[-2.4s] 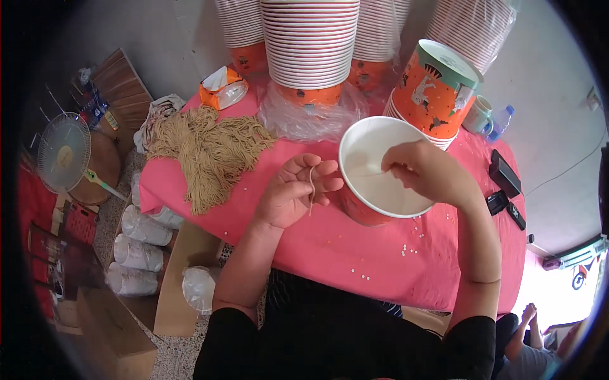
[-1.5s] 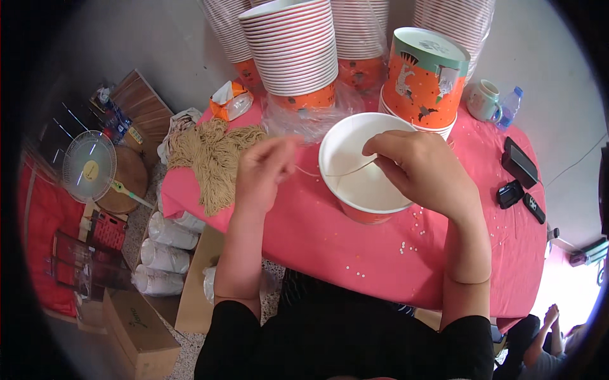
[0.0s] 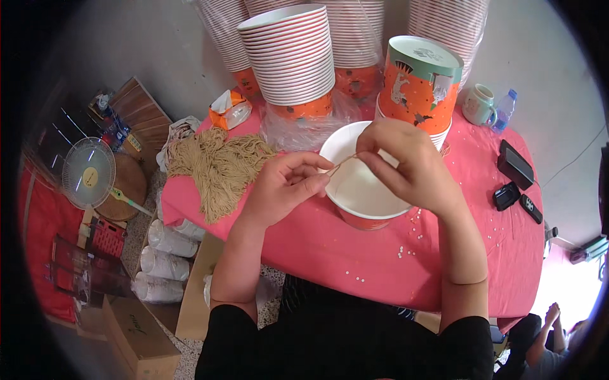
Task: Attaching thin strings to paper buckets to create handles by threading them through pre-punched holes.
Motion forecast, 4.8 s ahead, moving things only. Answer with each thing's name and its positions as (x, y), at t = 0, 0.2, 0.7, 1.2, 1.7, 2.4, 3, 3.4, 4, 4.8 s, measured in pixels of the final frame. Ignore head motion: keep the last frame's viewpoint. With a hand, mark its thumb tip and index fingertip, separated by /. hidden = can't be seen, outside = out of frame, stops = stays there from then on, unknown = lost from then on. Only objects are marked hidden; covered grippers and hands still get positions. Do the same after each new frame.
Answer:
thin tan string: (346, 160) (348, 171) (352, 228) (350, 233) (352, 234) (355, 233) (357, 230) (357, 232) (349, 223) (345, 218)
left hand: (326, 175)/(334, 169) (327, 180)/(332, 175) (326, 183)/(333, 179) (335, 191)/(331, 186) (332, 192)/(328, 190) (318, 181)/(318, 180) (312, 180)/(318, 186) (318, 188)/(323, 184) (320, 183)/(322, 176) (332, 178)/(328, 168)
right hand: (368, 158)/(369, 151) (366, 162)/(366, 156) (346, 178)/(349, 172) (344, 185)/(344, 180) (340, 187)/(344, 189) (334, 193)/(334, 184) (339, 189)/(335, 181) (341, 186)/(340, 179) (347, 179)/(350, 173) (355, 175)/(359, 168)

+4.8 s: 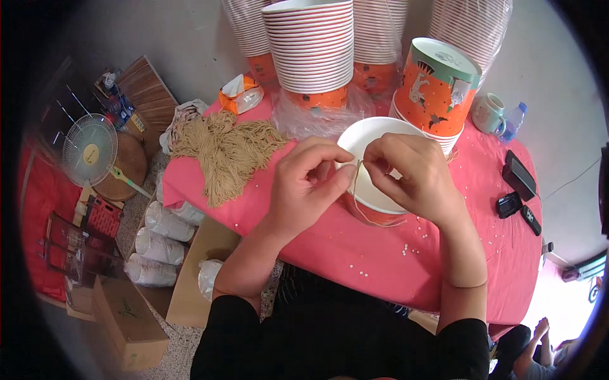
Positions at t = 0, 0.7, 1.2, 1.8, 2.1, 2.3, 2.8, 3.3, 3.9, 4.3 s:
orange paper bucket with white interior: (385, 173) (385, 173) (385, 173) (385, 173) (389, 170) (385, 168) (360, 157) stops
thin tan string: (359, 209) (366, 208) (372, 209) (410, 137) (413, 135) (412, 129) (382, 173) (391, 152) (381, 151) (358, 171)
left hand: (348, 168)/(345, 158) (344, 171)/(346, 164) (349, 166)/(345, 160) (337, 175)/(337, 171) (353, 210)/(354, 194) (356, 205)/(359, 192) (329, 145)/(332, 132) (337, 209)/(343, 209) (302, 201)/(301, 199) (310, 195)/(314, 200)
right hand: (372, 167)/(377, 160) (366, 170)/(368, 163) (372, 170)/(376, 158) (443, 127)/(451, 123) (437, 126)/(445, 123) (433, 127)/(442, 123) (383, 155)/(380, 134) (415, 120)/(414, 113) (433, 113)/(432, 104) (444, 118)/(441, 108)

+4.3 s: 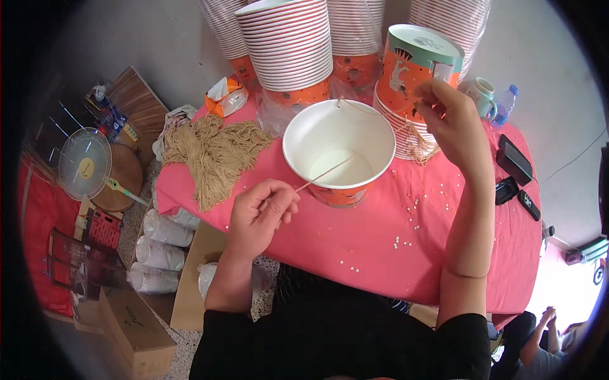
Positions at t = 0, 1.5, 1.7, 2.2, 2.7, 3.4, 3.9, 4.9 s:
orange paper bucket with white interior: (339, 153) (339, 153) (339, 153) (342, 146) (359, 148) (360, 147) (359, 150) (341, 157)
thin tan string: (338, 165) (322, 189) (325, 188) (398, 121) (426, 128) (422, 125) (404, 123) (347, 163)
left hand: (291, 193)/(296, 198) (318, 195)/(311, 187) (318, 192)/(312, 181) (324, 200)/(324, 188) (316, 217)/(326, 205) (320, 210)/(328, 200) (323, 198)/(329, 184) (293, 178)/(291, 176)
right hand: (427, 104)/(423, 94) (332, 192)/(332, 188) (339, 189)/(338, 188) (363, 184)/(360, 179) (364, 209)/(370, 205) (358, 208)/(361, 207) (361, 214)/(349, 203) (364, 169)/(354, 155)

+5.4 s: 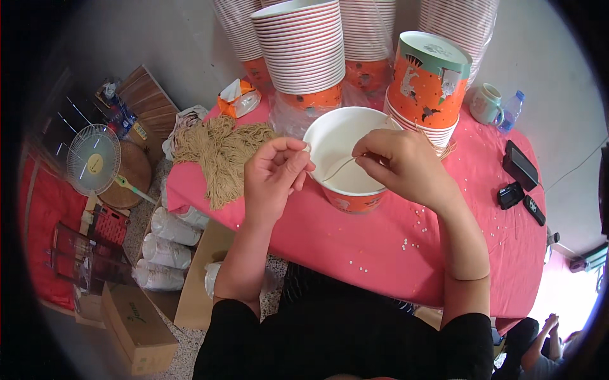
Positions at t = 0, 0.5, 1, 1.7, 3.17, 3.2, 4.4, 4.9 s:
thin tan string: (344, 166) (342, 166) (329, 149) (336, 160) (331, 178) (331, 178) (334, 186) (326, 183)
left hand: (301, 153)/(303, 146) (332, 174)/(336, 169) (312, 154)/(320, 158) (318, 165)/(325, 167) (322, 179)/(327, 175) (323, 179)/(327, 176) (328, 188)/(328, 180) (316, 177)/(319, 175)
right hand: (368, 160)/(365, 156) (356, 162)/(353, 156) (346, 164)/(345, 154) (354, 166)/(353, 156) (343, 179)/(344, 173) (343, 179)/(344, 173) (335, 184)/(352, 192) (335, 184)/(338, 174)

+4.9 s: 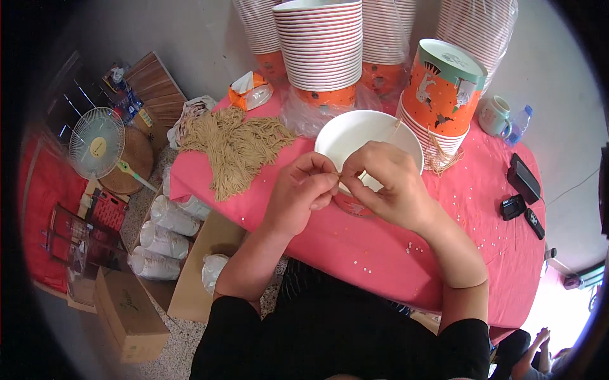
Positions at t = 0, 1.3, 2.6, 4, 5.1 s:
thin tan string: (341, 180) (346, 167) (357, 175) (406, 144) (392, 173)
left hand: (331, 174)/(333, 172) (337, 173)/(340, 164) (345, 177)/(346, 172) (334, 187)/(334, 186) (331, 184)/(329, 173)
right hand: (349, 183)/(354, 173) (353, 175)/(358, 168) (365, 171)/(370, 161) (425, 141)/(434, 136) (447, 163)/(450, 161)

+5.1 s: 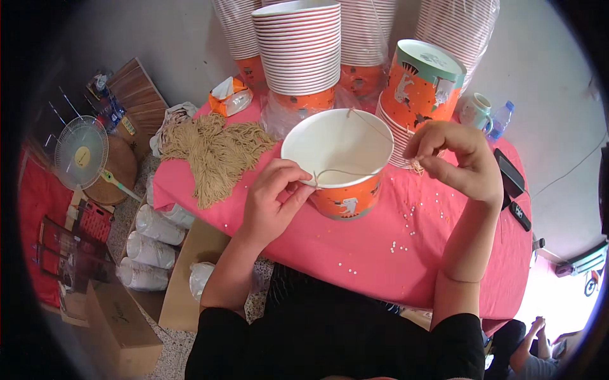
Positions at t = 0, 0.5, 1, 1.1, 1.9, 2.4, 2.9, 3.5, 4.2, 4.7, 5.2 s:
orange paper bucket with white interior: (339, 163) (325, 150) (316, 143) (318, 151) (324, 164) (406, 97) (444, 36) (430, 69) (427, 85) stops
thin tan string: (369, 174) (375, 168) (371, 178) (369, 172) (321, 135) (395, 95) (481, 58) (455, 93) (447, 113) (449, 115) (444, 113)
left hand: (310, 187)/(308, 177) (294, 178)/(286, 169) (302, 182)/(297, 172) (295, 177)/(287, 166) (264, 149)/(271, 147) (326, 147)/(328, 146) (330, 161)/(330, 159) (331, 164)/(331, 161) unknown
right hand: (424, 162)/(427, 159) (413, 163)/(414, 161) (405, 161)/(406, 155) (403, 162)/(404, 156) (379, 179)/(368, 147) (474, 49)/(467, 45) (508, 10)/(505, 22) (470, 37)/(471, 51) (465, 57)/(461, 64) (464, 61)/(461, 68) (468, 55)/(472, 76)

